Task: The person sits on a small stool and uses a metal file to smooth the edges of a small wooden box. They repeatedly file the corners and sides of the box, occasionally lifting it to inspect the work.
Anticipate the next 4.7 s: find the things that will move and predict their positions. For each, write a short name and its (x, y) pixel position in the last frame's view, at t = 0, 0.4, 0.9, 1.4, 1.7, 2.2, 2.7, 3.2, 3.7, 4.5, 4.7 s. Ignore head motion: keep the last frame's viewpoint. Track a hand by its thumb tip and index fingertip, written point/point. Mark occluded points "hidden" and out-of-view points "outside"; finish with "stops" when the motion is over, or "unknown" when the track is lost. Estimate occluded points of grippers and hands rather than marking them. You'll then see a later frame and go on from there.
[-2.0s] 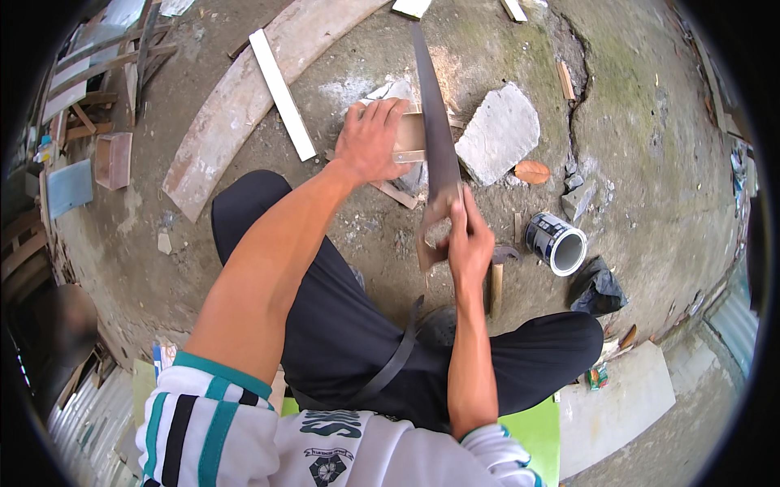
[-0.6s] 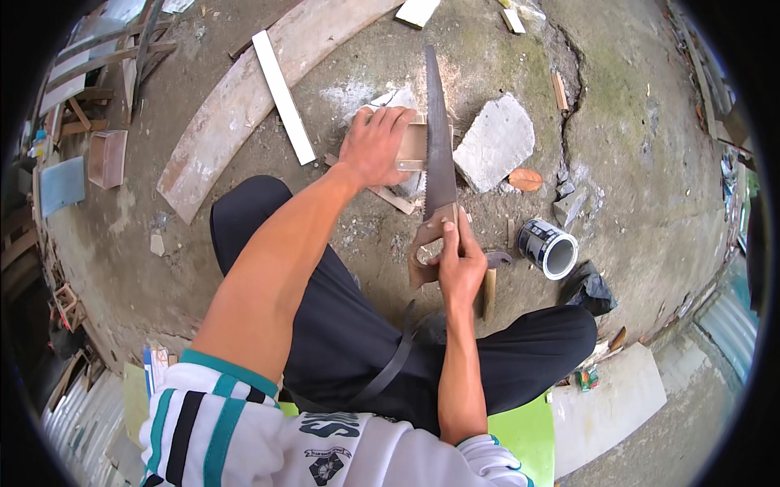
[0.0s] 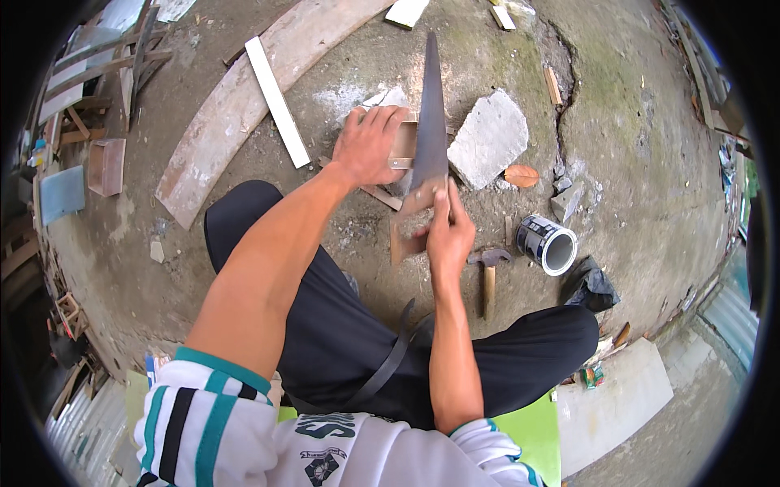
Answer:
hand saw with wooden handle: (431, 149) (434, 135) (436, 123) (440, 138) (434, 146) (422, 171) (421, 167) (422, 172) (434, 175) (440, 186) (443, 173)
left hand: (398, 167)/(402, 109) (400, 169)/(404, 109) (402, 166)/(405, 107) (406, 166)/(411, 109) (407, 166)/(410, 106) (403, 160)/(401, 105) (405, 157)/(402, 107) (405, 157)/(401, 104) (414, 166)/(411, 102) (401, 164)/(396, 101) (402, 165)/(399, 103)
right hand: (441, 193)/(446, 182) (443, 180)/(451, 172) (443, 164)/(452, 156) (446, 181)/(456, 171) (434, 210)/(452, 189) (413, 237)/(427, 213) (405, 238)/(421, 215) (410, 241)/(421, 215) (442, 234)/(446, 216) (456, 243)/(455, 224) (461, 232)/(460, 216)

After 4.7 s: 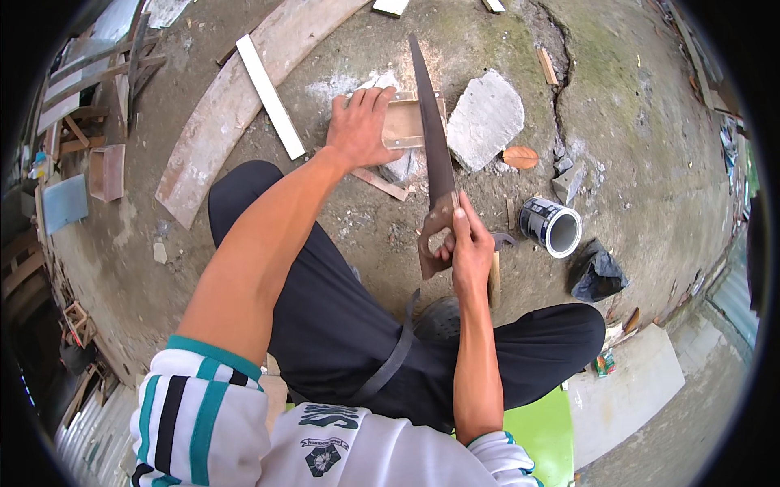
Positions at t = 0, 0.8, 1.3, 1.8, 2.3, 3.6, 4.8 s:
hand saw with wooden handle: (438, 156) (441, 167) (434, 149) (478, 194) (459, 202) (432, 182) (412, 169)
left hand: (396, 151)/(389, 90) (400, 145)/(387, 86) (402, 147)/(391, 86) (415, 97)/(404, 86) (410, 84)/(402, 94) (389, 164)/(384, 103) (384, 162)/(384, 101)
right hand: (459, 215)/(458, 199) (460, 211)/(460, 196) (450, 201)/(456, 183) (488, 256)/(492, 236) (468, 268)/(475, 246) (449, 236)/(451, 219) (403, 228)/(415, 200)

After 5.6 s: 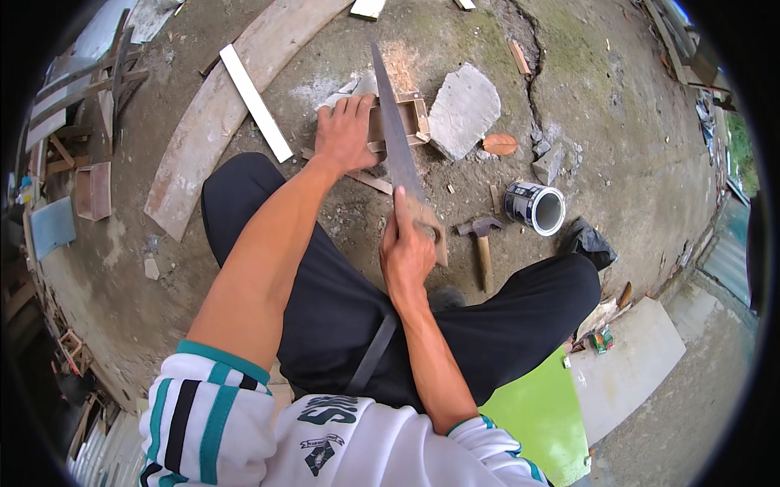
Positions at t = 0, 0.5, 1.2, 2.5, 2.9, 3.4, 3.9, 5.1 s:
hand saw with wooden handle: (399, 153) (397, 139) (414, 150) (421, 176) (421, 159) (421, 160) (424, 170) (426, 165)
left hand: (366, 152)/(367, 95) (371, 152)/(369, 92) (382, 153)/(373, 94) (394, 151)/(377, 90) (382, 154)/(372, 95) (385, 153)/(373, 94) stops
right hand: (391, 210)/(401, 179) (392, 203)/(399, 171) (413, 198)/(429, 173) (440, 225)/(438, 210) (441, 211)/(439, 199) (440, 210)/(438, 200) (444, 221)/(445, 209) (448, 202)/(443, 194)

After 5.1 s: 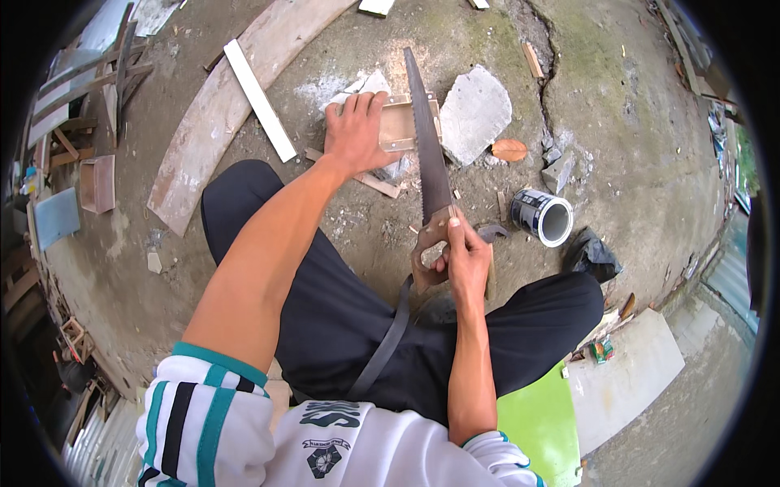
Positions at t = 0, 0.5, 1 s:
hand saw with wooden handle: (433, 170) (432, 155) (430, 132)
right hand: (453, 210)/(449, 200) (454, 197)/(447, 189) (447, 184)/(447, 179)

